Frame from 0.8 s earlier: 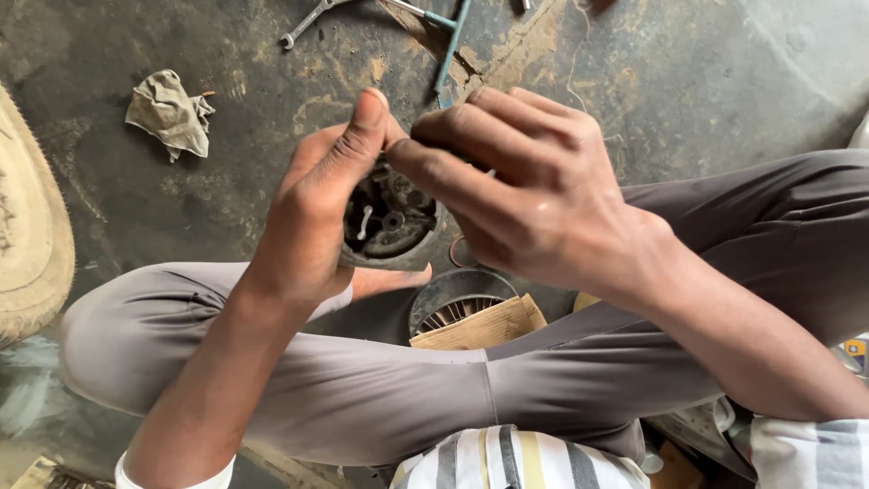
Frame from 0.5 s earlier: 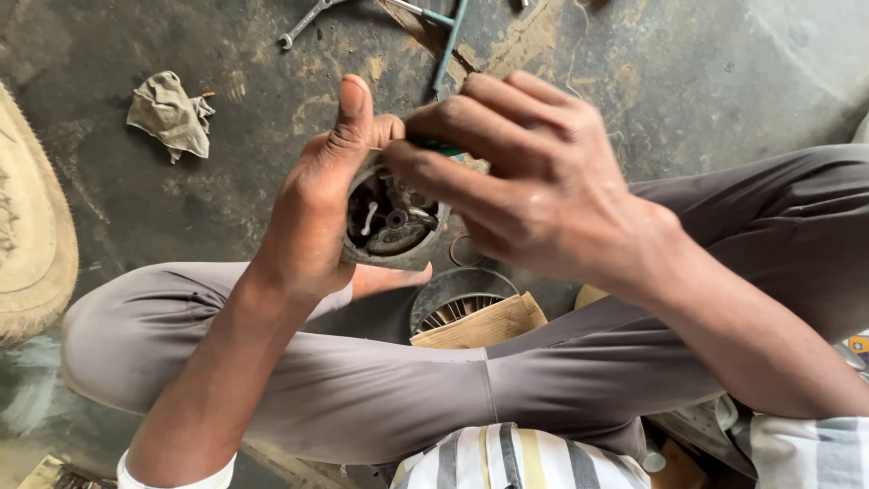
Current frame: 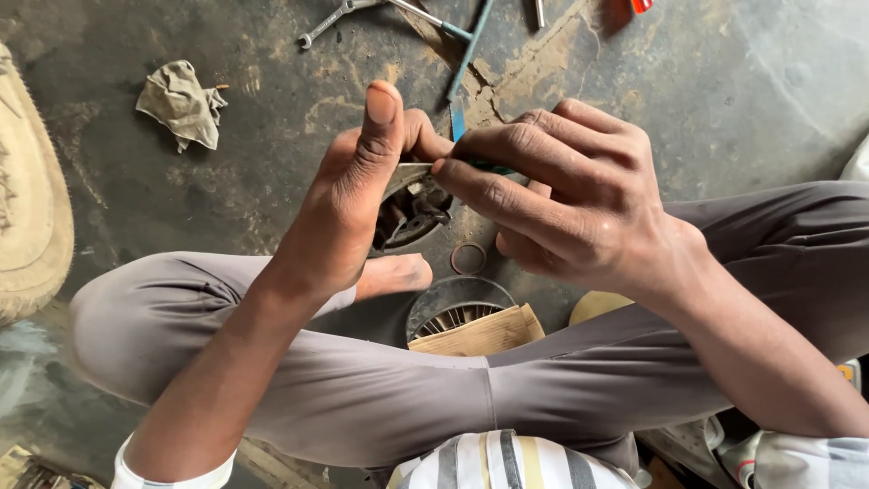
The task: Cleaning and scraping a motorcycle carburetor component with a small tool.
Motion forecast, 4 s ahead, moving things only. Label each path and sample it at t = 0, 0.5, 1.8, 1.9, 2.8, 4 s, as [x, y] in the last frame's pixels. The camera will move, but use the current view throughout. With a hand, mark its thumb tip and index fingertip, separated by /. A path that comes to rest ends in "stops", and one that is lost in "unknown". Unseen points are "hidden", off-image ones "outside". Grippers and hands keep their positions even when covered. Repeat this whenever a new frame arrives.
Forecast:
small green-handled scraping tool: [478, 166] [491, 165] [458, 171] [475, 162] [464, 177] [473, 174]
left hand: [374, 79]/[439, 186] [385, 101]/[447, 175] [383, 95]/[428, 186] [373, 91]/[436, 172] [389, 94]/[436, 183] [372, 85]/[431, 170]
right hand: [497, 207]/[438, 165] [472, 225]/[442, 166] [452, 197]/[413, 170] [479, 188]/[434, 156] [441, 209]/[417, 165] [470, 188]/[429, 155]

